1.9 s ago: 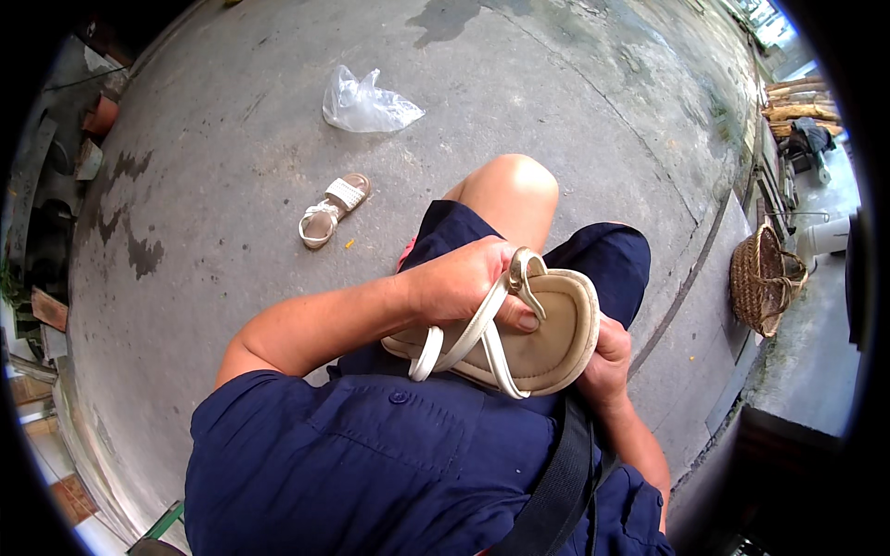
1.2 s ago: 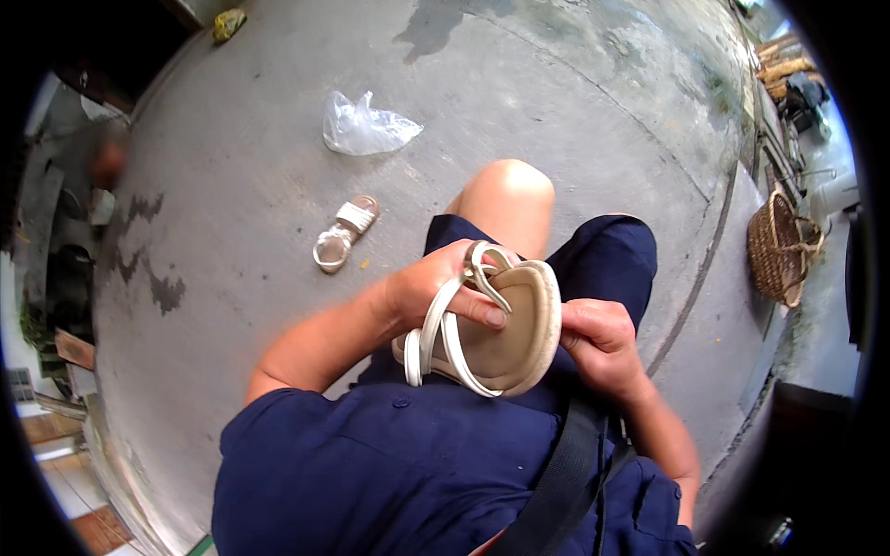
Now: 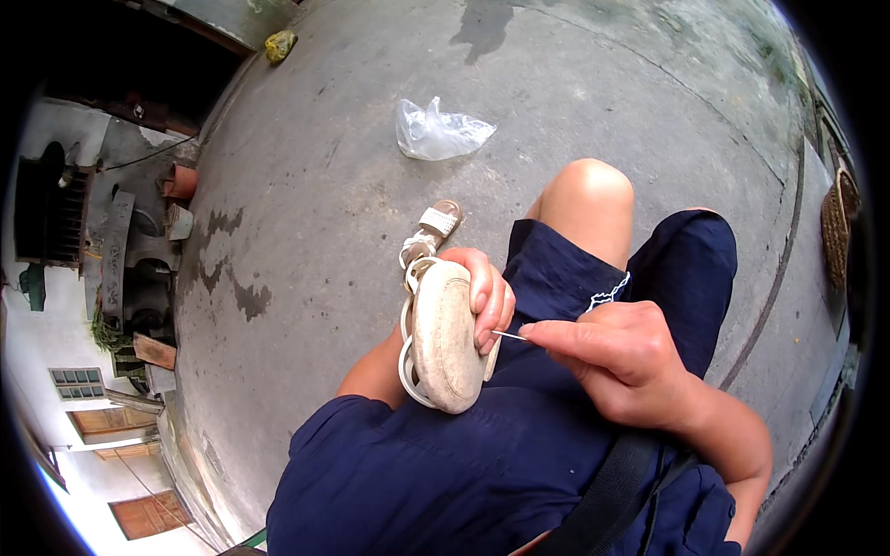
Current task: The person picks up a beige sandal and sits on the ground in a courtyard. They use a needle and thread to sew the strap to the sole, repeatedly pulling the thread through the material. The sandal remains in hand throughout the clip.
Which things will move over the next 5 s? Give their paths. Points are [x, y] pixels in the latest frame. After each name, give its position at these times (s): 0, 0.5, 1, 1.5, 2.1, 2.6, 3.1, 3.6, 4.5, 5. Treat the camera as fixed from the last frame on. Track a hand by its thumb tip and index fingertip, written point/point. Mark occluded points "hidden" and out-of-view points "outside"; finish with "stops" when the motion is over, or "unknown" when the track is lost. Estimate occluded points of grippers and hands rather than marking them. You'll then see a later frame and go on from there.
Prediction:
beige cross-strap sandal: [445, 338] [454, 339] [458, 338] [552, 344] [559, 351] [570, 361] [573, 368] [577, 370] [573, 377] [580, 380]
left hand: [427, 302]/[472, 308] [434, 261]/[485, 310] [462, 289]/[489, 309] [579, 331]/[585, 294] [589, 337]/[597, 306] [601, 353]/[603, 314] [609, 358]/[608, 323] [609, 359]/[612, 324] [598, 373]/[612, 332] [611, 374]/[617, 333]
right hand: [563, 354]/[535, 333] [548, 356]/[519, 336] [552, 357]/[521, 338] [635, 331]/[616, 315] [641, 339]/[621, 323] [646, 344]/[625, 326] [635, 353]/[632, 339] [640, 357]/[630, 352] [638, 363]/[626, 355] [641, 364]/[631, 356]

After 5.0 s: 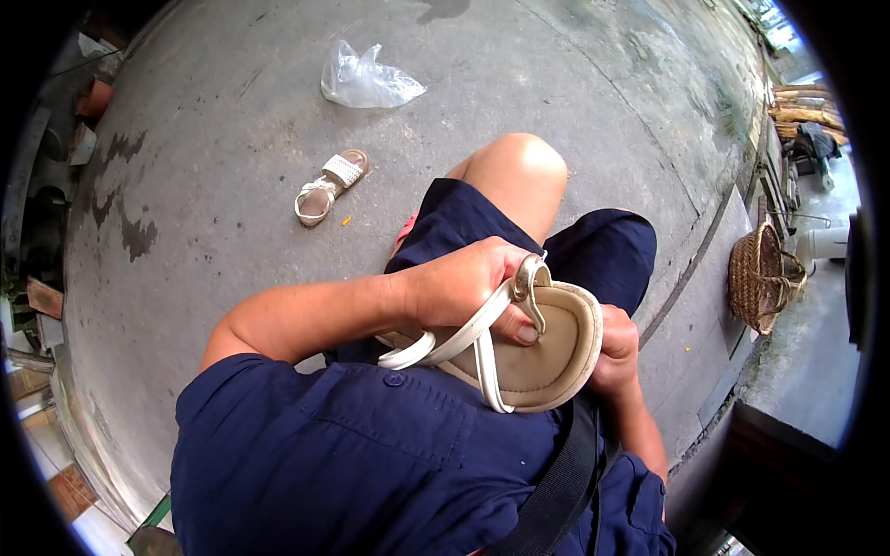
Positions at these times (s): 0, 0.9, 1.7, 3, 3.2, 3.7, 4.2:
beige cross-strap sandal: [502, 353] [504, 352] [513, 352] [516, 333] [517, 332] [513, 341] [499, 293]
needle with white thread: hidden hidden [540, 325] [526, 314] [531, 316] [549, 291] [567, 263]
left hand: [539, 351]/[543, 310] [546, 350]/[544, 319] [545, 348]/[537, 312] [531, 341]/[529, 293] [527, 339]/[532, 286] [537, 345]/[542, 300] [553, 281]/[549, 266]
right hand: [559, 344]/[551, 335] [573, 326]/[544, 310] [552, 343]/[537, 299] [541, 336]/[534, 287] [547, 341]/[534, 269] [551, 344]/[532, 254] [583, 296]/[587, 279]

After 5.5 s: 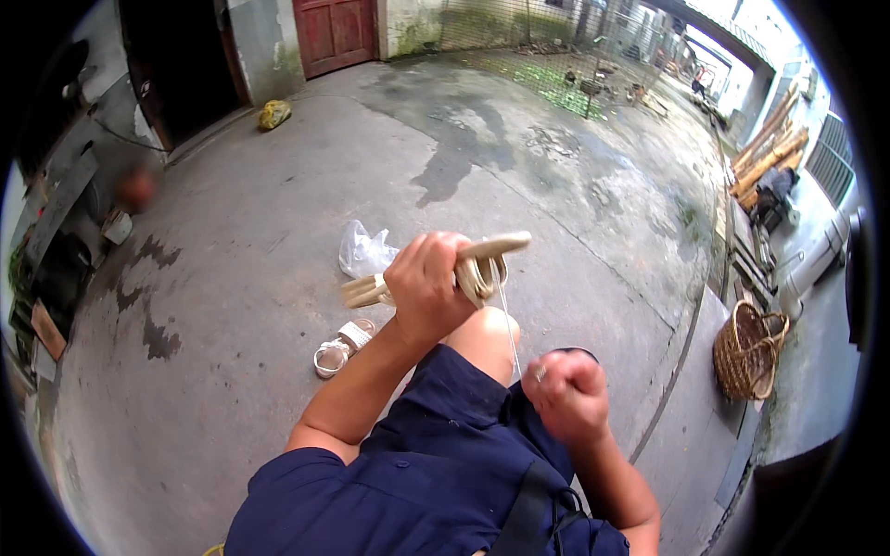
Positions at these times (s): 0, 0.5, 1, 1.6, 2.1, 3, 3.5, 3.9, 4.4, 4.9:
beige cross-strap sandal: [452, 271] [348, 230] [470, 303] [471, 316] [464, 329] [477, 361] stops
needle with white thread: [517, 359] [519, 373] [587, 436] [557, 358] [517, 394] [525, 355] [508, 341] stops
left hand: [478, 249]/[461, 243] [357, 207]/[344, 204] [493, 326]/[492, 323] [491, 341]/[487, 329] [486, 342]/[477, 326] [499, 339]/[493, 320] [492, 340]/[488, 327] [496, 337]/[490, 323] stops
right hand: [548, 389]/[550, 393] [645, 472]/[649, 479] [640, 433]/[640, 438] [562, 373]/[552, 377] [520, 404]/[518, 400] [537, 353]/[531, 345] [530, 352]/[527, 345] stops

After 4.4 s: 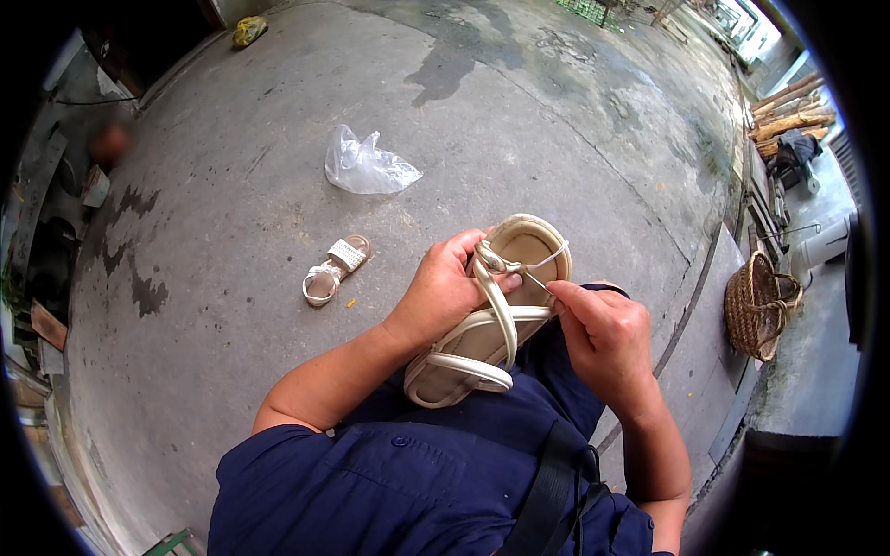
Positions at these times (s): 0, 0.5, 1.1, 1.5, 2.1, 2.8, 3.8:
beige cross-strap sandal: [491, 313] [492, 314] [519, 308] [530, 339] [525, 358] [528, 362] [378, 282]
needle with white thread: [535, 281] [537, 283] [550, 298] [548, 261] [551, 288] [551, 292] [638, 369]
left hand: [523, 276]/[515, 255] [530, 278]/[519, 256] [515, 301]/[503, 272] [510, 357]/[519, 339] [534, 385]/[530, 373] [543, 386]/[539, 375] [368, 247]/[338, 234]
right hand: [565, 305]/[558, 291] [566, 308]/[559, 295] [573, 329]/[562, 306] [574, 365]/[565, 346] [591, 383]/[578, 377] [591, 388]/[583, 382] [800, 454]/[816, 436]

